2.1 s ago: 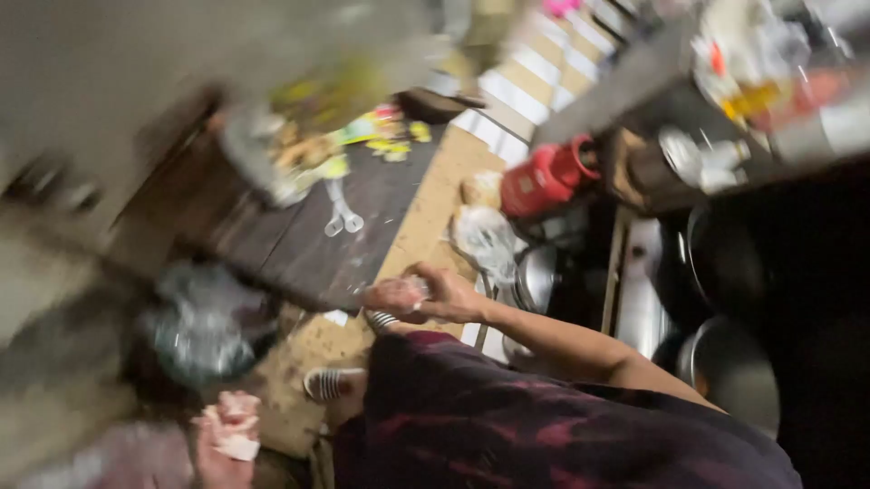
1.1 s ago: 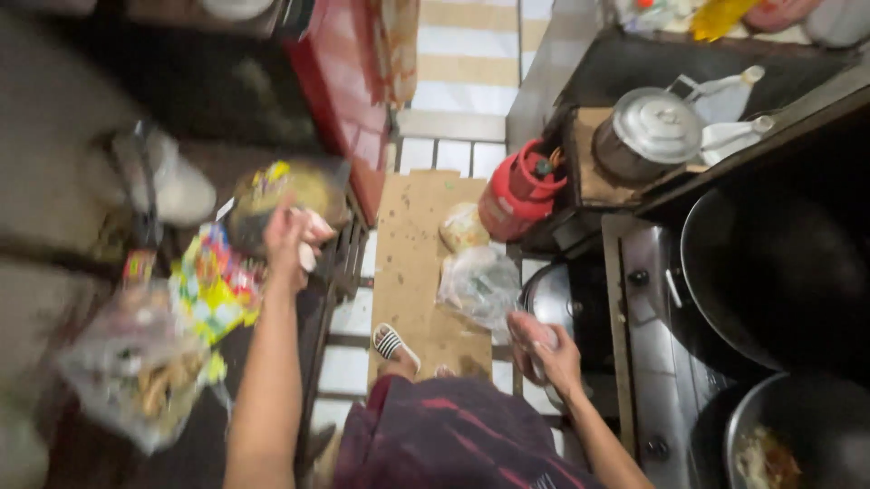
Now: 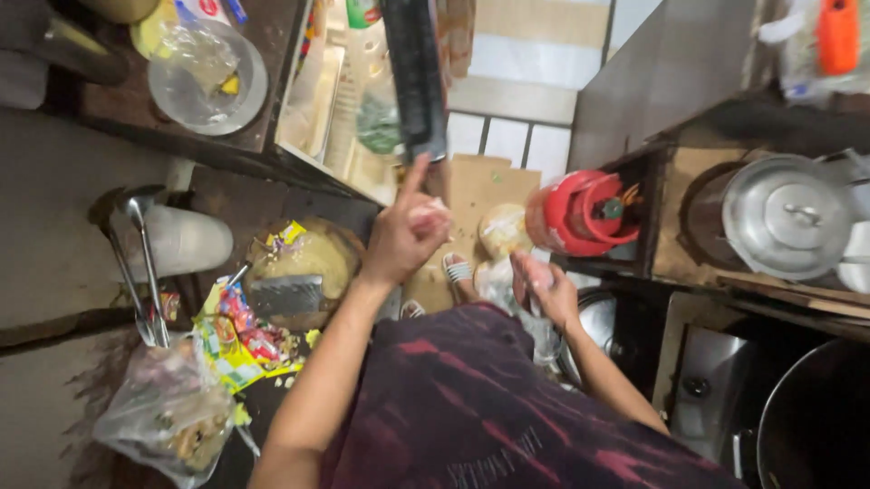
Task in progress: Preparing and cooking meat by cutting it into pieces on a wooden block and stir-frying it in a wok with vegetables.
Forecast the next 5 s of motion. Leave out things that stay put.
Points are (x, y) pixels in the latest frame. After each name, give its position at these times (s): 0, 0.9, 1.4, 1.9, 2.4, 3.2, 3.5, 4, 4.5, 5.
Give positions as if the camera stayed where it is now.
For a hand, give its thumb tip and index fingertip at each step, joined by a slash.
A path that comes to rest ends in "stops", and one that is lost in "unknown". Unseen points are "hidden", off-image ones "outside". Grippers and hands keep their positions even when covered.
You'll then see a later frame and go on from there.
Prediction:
raw meat pieces: (430, 219) hidden hidden (399, 209) outside outside outside outside outside outside
small plastic bag of meat: (531, 277) outside outside hidden hidden hidden hidden hidden hidden hidden
red refrigerator door: (408, 82) outside (510, 0) (399, 44) (325, 81) hidden hidden hidden hidden hidden
left hand: (454, 231)/(426, 157) (605, 68)/(638, 18) (564, 107)/(611, 52) (411, 212)/(408, 180) outside outside outside outside outside outside
right hand: (532, 282)/(545, 264) outside (427, 186)/(429, 194) (441, 202)/(443, 156) (325, 211)/(334, 163) outside outside outside outside outside

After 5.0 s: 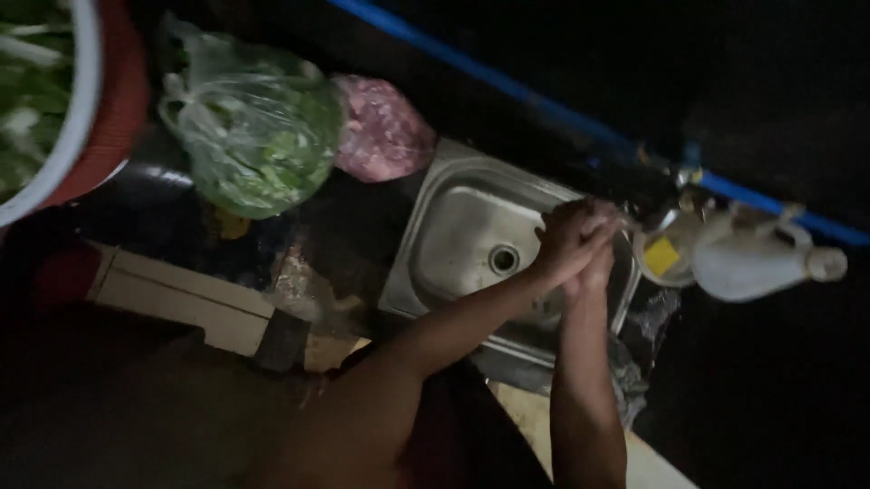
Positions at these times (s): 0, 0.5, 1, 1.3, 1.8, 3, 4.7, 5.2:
raw meat pieces: (587, 224) (602, 212) (615, 228) (610, 207) (619, 222) (622, 245) hidden hidden
left hand: (617, 230)/(609, 211) (613, 206)/(611, 194) (604, 218)/(604, 216) (622, 203)/(619, 202) (647, 230)/(640, 211) (646, 250)/(628, 257) unknown
right hand: (630, 194)/(662, 183) (620, 171)/(621, 180) (618, 226)/(615, 223) (636, 237)/(632, 220) (627, 205)/(621, 198) (707, 211)/(709, 238) (654, 291)/(627, 279) outside

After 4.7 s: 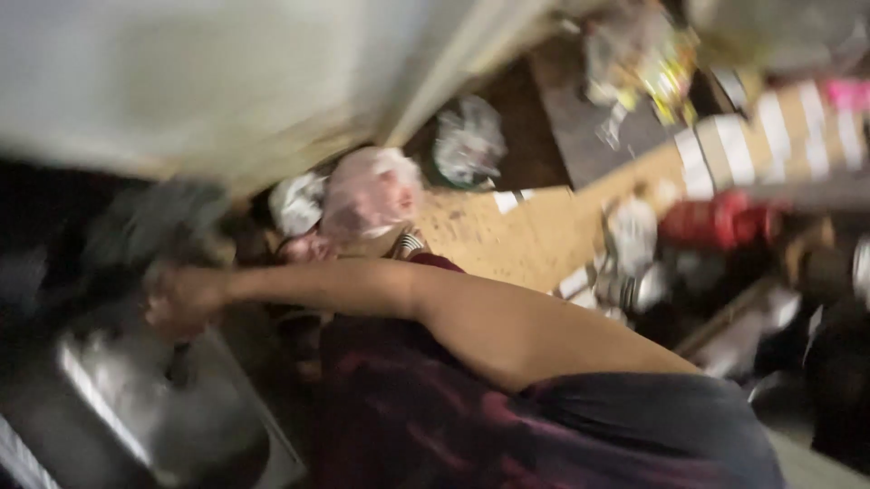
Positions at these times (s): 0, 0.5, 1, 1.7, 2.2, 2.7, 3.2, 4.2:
raw meat pieces: hidden hidden hidden (584, 121) (623, 158) (704, 121) (682, 110) (746, 86)
cleaver: hidden hidden hidden (735, 85) (735, 85) (735, 85) (722, 80) (820, 81)
right hand: (141, 318)/(161, 333) (475, 184)/(476, 182) (522, 105)/(514, 85) (612, 127)/(611, 116) (639, 300)/(636, 308) (744, 141)/(752, 131) (709, 119)/(713, 111) (799, 122)/(799, 129)

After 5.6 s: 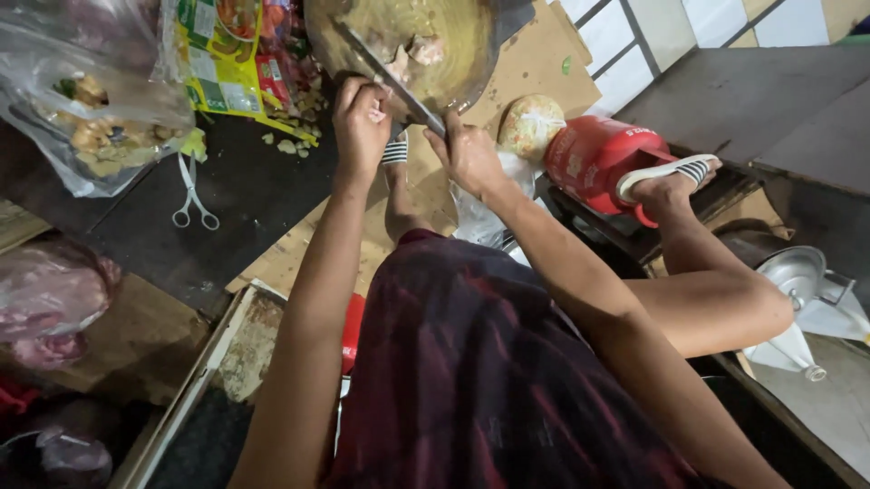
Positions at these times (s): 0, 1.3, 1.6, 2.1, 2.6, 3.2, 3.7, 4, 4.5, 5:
raw meat pieces: (394, 73) (369, 86) (382, 89) (385, 87) (396, 82) (383, 86) stops
cleaver: (387, 76) (406, 90) (419, 61) (419, 63) (396, 70) (426, 65) (415, 68) (396, 66) (407, 69) (405, 68)
left hand: (385, 97)/(385, 99) (374, 90)/(356, 80) (381, 86)/(373, 80) (387, 85)/(377, 82) (382, 87)/(375, 90) (383, 91)/(378, 82) (390, 105)/(385, 106) (387, 106)/(385, 105) (374, 109)/(372, 101) (372, 105)/(371, 99)
right hand: (427, 131)/(441, 123) (437, 142)/(449, 150) (441, 127)/(454, 124) (440, 123)/(455, 117) (434, 128)/(450, 122) (450, 127)/(464, 124) (438, 128)/(451, 121) (431, 126)/(446, 118) (435, 125)/(447, 118) (433, 127)/(447, 125)

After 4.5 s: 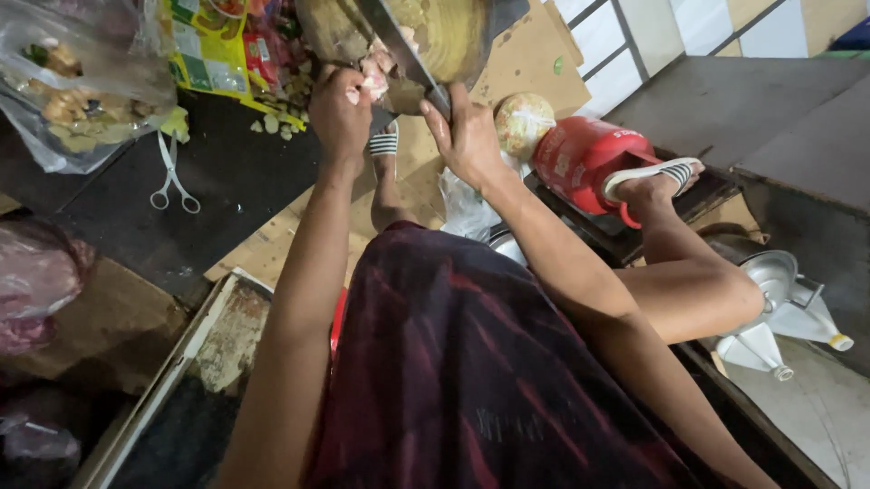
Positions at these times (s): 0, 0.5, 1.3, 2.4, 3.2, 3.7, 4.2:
raw meat pieces: (377, 71) (377, 71) (387, 59) (387, 63) (389, 58) stops
cleaver: (397, 45) (394, 43) (387, 56) (380, 58) (423, 40) (387, 48) (380, 53)
left hand: (363, 90)/(361, 82) (361, 86)/(359, 80) (373, 92)/(371, 85) (371, 96)/(361, 92) (389, 78)/(376, 41) (384, 82)/(368, 55) (379, 87)/(366, 65)
right hand: (424, 107)/(437, 101) (422, 108)/(437, 108) (419, 120)/(435, 104) (420, 131)/(434, 120) (442, 103)/(459, 113) (418, 112)/(437, 113) (414, 117)/(428, 105)

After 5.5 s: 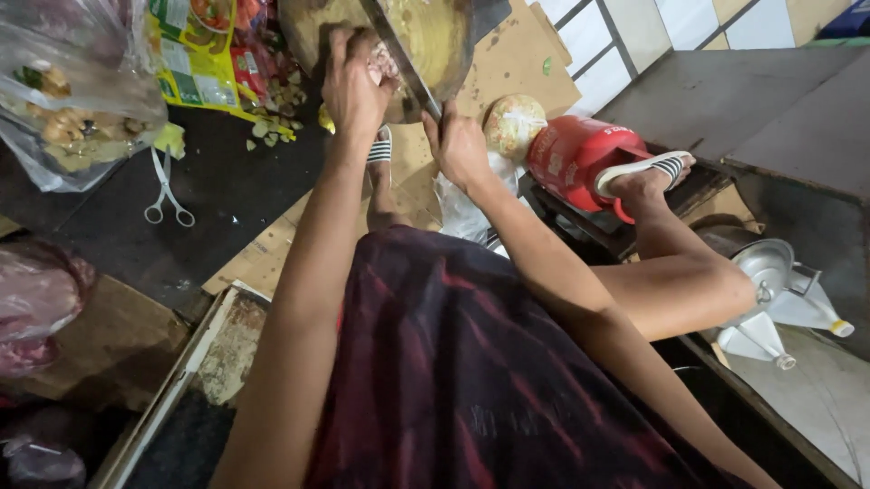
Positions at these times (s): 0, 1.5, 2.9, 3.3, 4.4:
raw meat pieces: (385, 60) (391, 64) (371, 75) (376, 73) (387, 67)
cleaver: (398, 54) (417, 63) (411, 77) (408, 64) (387, 62)
left hand: (396, 81)/(373, 39) (393, 66)/(382, 48) (362, 80)/(356, 72) (371, 83)/(358, 75) (365, 93)/(368, 83)
right hand: (425, 114)/(443, 118) (450, 132)/(460, 135) (442, 141)/(458, 150) (439, 131)/(454, 136) (418, 126)/(430, 119)

